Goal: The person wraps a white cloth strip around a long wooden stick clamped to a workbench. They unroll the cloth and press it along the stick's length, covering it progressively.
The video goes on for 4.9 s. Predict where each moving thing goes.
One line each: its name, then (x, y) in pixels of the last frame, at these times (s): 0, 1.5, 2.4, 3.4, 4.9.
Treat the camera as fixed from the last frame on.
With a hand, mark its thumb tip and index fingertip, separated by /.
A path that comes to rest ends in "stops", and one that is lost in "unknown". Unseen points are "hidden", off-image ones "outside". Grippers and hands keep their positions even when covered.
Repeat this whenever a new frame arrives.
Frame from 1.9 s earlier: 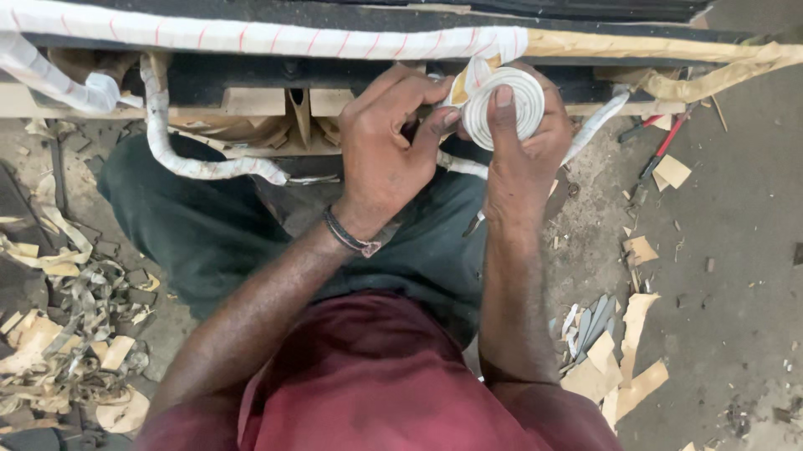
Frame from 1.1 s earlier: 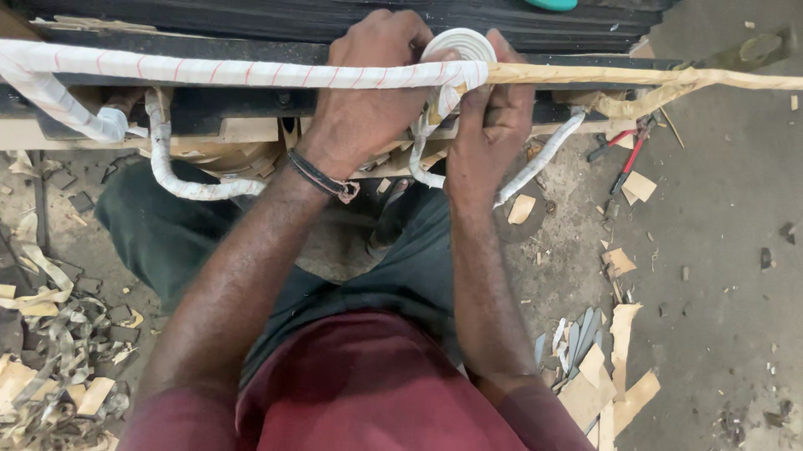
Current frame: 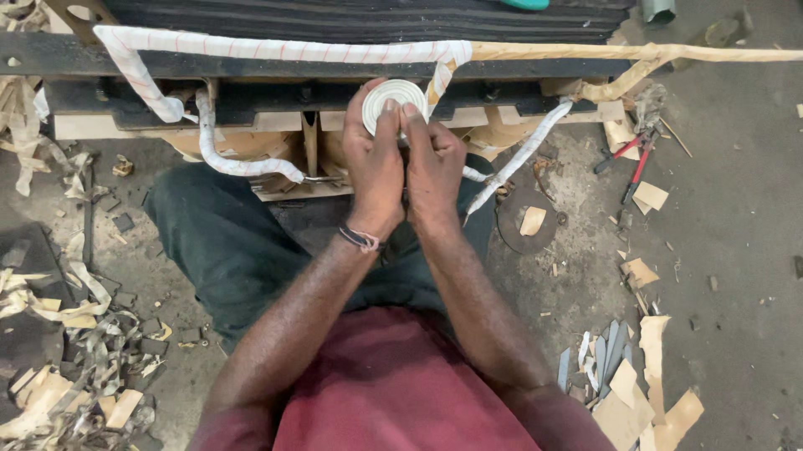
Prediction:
roll of white cloth tape: (394, 110) (449, 58) (395, 88) (482, 115) (409, 56)
left hand: (389, 106)/(386, 82) (442, 53)/(441, 34) (405, 75)/(400, 69) (433, 110)/(428, 87) (424, 74)/(412, 28)
right hand: (414, 109)/(396, 131) (478, 57)/(478, 44) (444, 108)/(415, 127) (483, 96)/(475, 95) (454, 74)/(448, 60)

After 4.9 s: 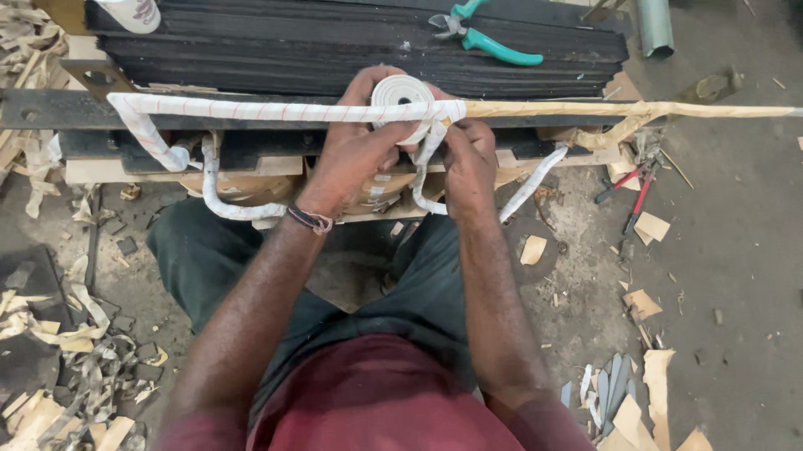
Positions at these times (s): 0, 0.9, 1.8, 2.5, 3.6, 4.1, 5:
roll of white cloth tape: (403, 108) (416, 167) (464, 140) (459, 106) (411, 151) (419, 157) (468, 73)
left hand: (417, 125)/(407, 82) (397, 169)/(383, 157) (431, 149)/(429, 127) (425, 117)/(456, 79) (430, 150)/(402, 122) (450, 156)/(417, 147) (474, 92)/(431, 83)
right hand: (448, 121)/(443, 107) (429, 165)/(423, 167) (488, 110)/(477, 103) (522, 76)/(468, 70) (442, 147)/(444, 140) (420, 157)/(407, 133) (493, 76)/(490, 44)

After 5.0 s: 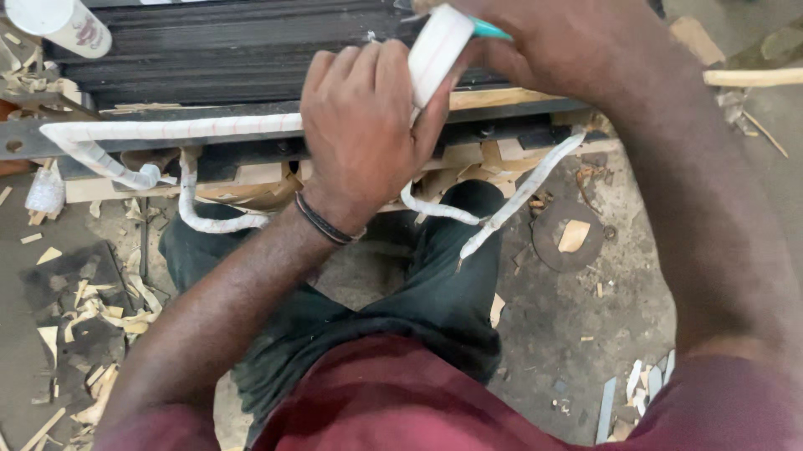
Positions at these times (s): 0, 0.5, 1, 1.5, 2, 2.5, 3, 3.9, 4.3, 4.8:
roll of white cloth tape: (438, 56) (441, 55) (457, 107) (458, 176) (406, 187) (379, 144) (367, 112) (366, 93) (391, 83) (431, 114)
left hand: (444, 79)/(396, 73) (446, 46)/(422, 27) (439, 78)/(408, 76) (417, 120)/(417, 111) (380, 172)/(386, 163) (364, 109)/(373, 119) (353, 64)/(337, 81) (373, 120)/(318, 70) (399, 110)/(371, 41) (398, 123)/(416, 79)
right hand: (470, 56)/(461, 19) (486, 124)/(467, 98) (456, 110)/(500, 54) (451, 158)/(471, 135) (405, 185)/(446, 165) (473, 166)/(479, 153) (439, 72)/(403, 74) (397, 105)/(392, 42) (422, 109)/(406, 61) (430, 125)/(443, 92)

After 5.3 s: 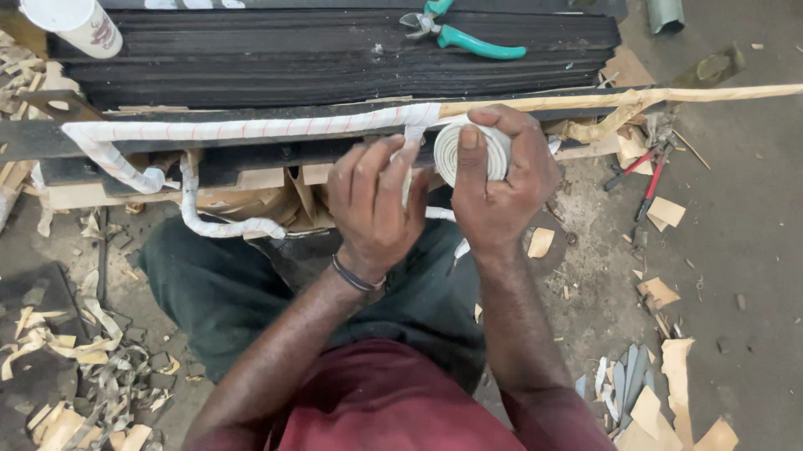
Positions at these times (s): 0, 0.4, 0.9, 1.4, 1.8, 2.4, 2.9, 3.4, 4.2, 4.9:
roll of white cloth tape: (472, 153) (467, 91) (450, 66) (436, 128) (447, 173) (491, 119) (471, 68) (450, 95) (506, 135) (497, 70)
left hand: (431, 154)/(413, 131) (450, 121)/(440, 91) (459, 65)/(434, 53) (450, 69)/(420, 70) (425, 128)/(424, 115) (466, 130)/(456, 88) (494, 60)/(465, 61) (472, 62)/(437, 85) (466, 132)/(479, 87) (512, 63)/(483, 73)
right hand: (466, 120)/(483, 113) (489, 37)/(501, 55) (423, 141)/(488, 86) (427, 139)/(446, 119) (439, 163)/(457, 153) (482, 86)/(494, 105) (452, 142)/(494, 108) (446, 121)/(473, 94) (517, 80)/(528, 86) (460, 123)/(517, 87)

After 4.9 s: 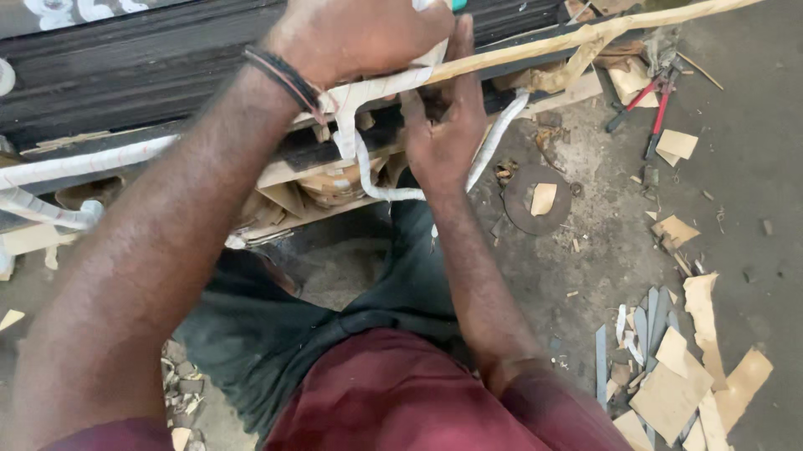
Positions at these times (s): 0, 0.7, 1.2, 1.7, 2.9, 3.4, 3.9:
roll of white cloth tape: (430, 25) (446, 113) (484, 109) hidden (493, 93) (482, 66) (471, 42)
left hand: (443, 14)/(418, 30) (423, 71)/(421, 53) (406, 104)/(415, 79) (449, 46)/(429, 12) (419, 80)/(432, 60) (466, 84)/(437, 22) (509, 25)/(481, 64)
right hand: (408, 92)/(459, 40) (432, 113)/(454, 87) (482, 71)/(497, 49) unknown

